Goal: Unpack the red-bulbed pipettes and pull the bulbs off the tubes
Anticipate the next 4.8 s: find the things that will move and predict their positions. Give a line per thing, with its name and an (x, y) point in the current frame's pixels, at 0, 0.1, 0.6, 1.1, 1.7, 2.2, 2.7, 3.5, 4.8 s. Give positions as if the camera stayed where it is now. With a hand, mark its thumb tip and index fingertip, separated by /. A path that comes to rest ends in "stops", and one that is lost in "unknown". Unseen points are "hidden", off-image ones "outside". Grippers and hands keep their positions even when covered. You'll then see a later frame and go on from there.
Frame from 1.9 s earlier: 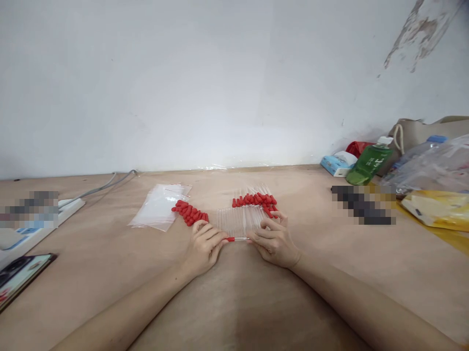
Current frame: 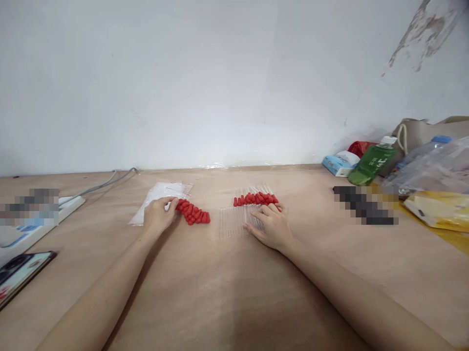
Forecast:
red pipette bulb: (235, 202) (235, 202) (235, 202) (235, 203) (223, 236) (229, 244) (213, 233) (190, 203) hidden
clear pipette tube: hidden hidden hidden hidden (242, 234) (243, 244) (256, 217) hidden hidden
left hand: (177, 199)/(178, 200) (175, 197)/(176, 196) (233, 198)/(230, 200) (238, 201)/(232, 205) (223, 238)/(227, 233) (224, 244)/(228, 245) (208, 235)/(215, 230) (191, 204)/(188, 204) (245, 199)/(239, 204)
right hand: (247, 224)/(252, 217) (249, 222)/(253, 215) (270, 209)/(267, 213) (273, 206)/(270, 210) (249, 239)/(246, 221) (248, 245)/(245, 243) (263, 224)/(255, 219) (243, 220)/(243, 220) (261, 223)/(258, 224)

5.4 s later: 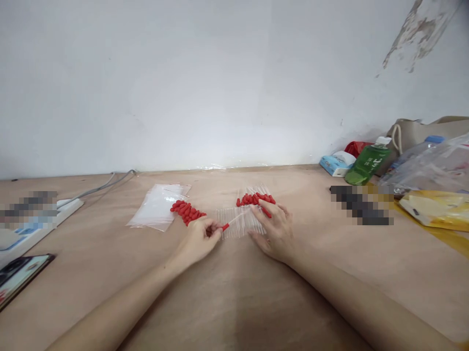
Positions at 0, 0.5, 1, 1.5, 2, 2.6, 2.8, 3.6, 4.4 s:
red pipette bulb: (224, 227) (229, 245) (206, 237) (179, 185) (176, 205) hidden hidden hidden hidden
clear pipette tube: (239, 215) (243, 243) (261, 215) (252, 213) hidden hidden hidden hidden hidden
red pipette bulb: hidden hidden (237, 202) (237, 202) (237, 202) (237, 202) (237, 204) (223, 233) (215, 239)
clear pipette tube: hidden hidden hidden hidden hidden hidden hidden (238, 232) (253, 230)
left hand: (221, 224)/(221, 230) (228, 249)/(234, 241) (203, 238)/(208, 236) (177, 189)/(174, 182) (181, 200)/(177, 202) (231, 199)/(227, 202) (241, 201)/(233, 205) (218, 239)/(221, 236) (213, 241)/(219, 238)
right hand: (254, 228)/(254, 207) (247, 244)/(244, 242) (268, 223)/(261, 218) (253, 213)/(248, 213) (238, 224)/(245, 221) (261, 217)/(260, 219) (263, 219)/(261, 220) (247, 241)/(242, 227) (260, 234)/(255, 232)

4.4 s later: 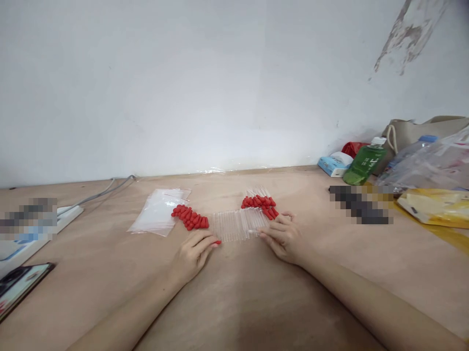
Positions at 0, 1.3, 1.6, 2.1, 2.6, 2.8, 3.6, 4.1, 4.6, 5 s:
red pipette bulb: hidden hidden hidden (245, 204) (223, 237) (227, 238) (207, 239) (176, 195) (183, 207) hidden
clear pipette tube: hidden hidden hidden hidden (243, 231) (244, 239) (260, 221) (239, 219) hidden hidden
left hand: (215, 244)/(221, 241) (177, 192)/(174, 196) (235, 203)/(230, 205) (249, 193)/(243, 201) (223, 239)/(220, 238) (226, 243)/(226, 237) (204, 240)/(208, 235) (176, 198)/(171, 192) (187, 206)/(184, 209) (179, 196)/(176, 199)
right hand: (262, 236)/(257, 235) (234, 225)/(243, 221) (256, 227)/(258, 229) (260, 228)/(261, 231) (254, 237)/(253, 216) (250, 242)/(246, 234) (267, 225)/(264, 226) (241, 218)/(243, 224) (233, 229)/(237, 229) (234, 225)/(244, 224)

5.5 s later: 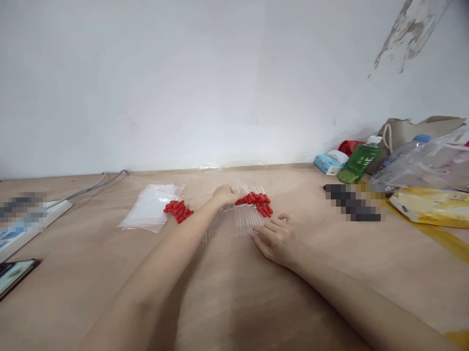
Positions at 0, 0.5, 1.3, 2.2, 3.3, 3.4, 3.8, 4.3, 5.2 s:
red pipette bulb: hidden hidden (243, 244) (245, 251) (267, 210) (268, 210) hidden hidden hidden
clear pipette tube: hidden hidden (231, 233) (233, 251) (209, 217) (209, 218) hidden hidden hidden
red pipette bulb: hidden hidden hidden hidden hidden hidden hidden (259, 199) (239, 237)
left hand: (244, 196)/(235, 200) (243, 189)/(237, 198) (234, 253)/(228, 263) (220, 250)/(225, 250) (212, 230)/(214, 223) (215, 232)/(215, 222) (218, 240)/(218, 222) (210, 238)/(218, 228) (222, 239)/(231, 230)
right hand: (257, 233)/(256, 232) (258, 232)/(257, 233) (244, 245)/(243, 248) (251, 249)/(254, 252) (268, 209)/(270, 208) (270, 209)/(270, 209) (268, 203)/(267, 201) (259, 198)/(256, 196) (256, 239)/(246, 238)

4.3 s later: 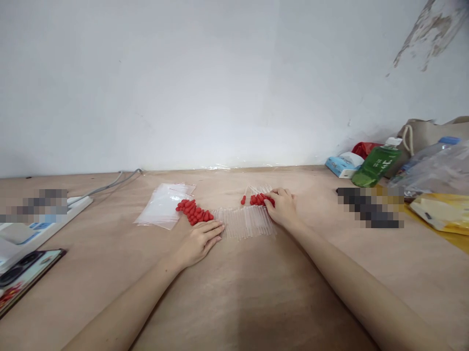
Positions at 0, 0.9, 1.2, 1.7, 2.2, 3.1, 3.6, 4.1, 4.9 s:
red pipette bulb: (268, 200) (249, 237) (252, 241) (249, 247) (278, 208) hidden hidden hidden hidden
clear pipette tube: hidden (238, 236) (240, 241) (239, 246) (223, 213) hidden hidden hidden hidden
red pipette bulb: hidden hidden hidden hidden hidden hidden hidden (267, 201) (256, 240)
left hand: (219, 237)/(227, 228) (232, 238)/(241, 230) (236, 243)/(240, 240) (234, 245)/(239, 244) (215, 226)/(224, 212) (230, 231)/(230, 224) (228, 232)/(230, 224) (226, 232)/(230, 228) (240, 242)/(244, 240)
right hand: (268, 199)/(265, 197) (266, 240)/(256, 239) (252, 249)/(249, 238) (255, 248)/(251, 249) (282, 214)/(276, 208) (285, 209)/(284, 211) (289, 205)/(288, 206) (267, 200)/(265, 201) (257, 241)/(253, 238)

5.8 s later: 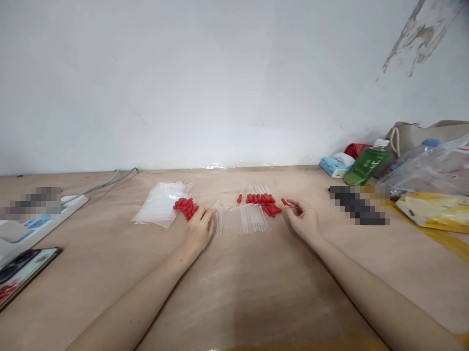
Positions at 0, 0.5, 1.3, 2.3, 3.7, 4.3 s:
red pipette bulb: hidden hidden (269, 198) (260, 221) (269, 221) (281, 201)
clear pipette tube: hidden hidden hidden (241, 214) (220, 225) (212, 211)
left hand: (211, 216)/(218, 212) (221, 223)/(221, 222) (217, 233)/(218, 224) (215, 233)/(215, 228) (212, 231)/(218, 227) (209, 216)/(214, 214)
right hand: (285, 206)/(286, 201) (279, 207)/(278, 208) (266, 198)/(266, 198) (266, 226)/(259, 219) (271, 225)/(266, 223) (280, 205)/(281, 204)

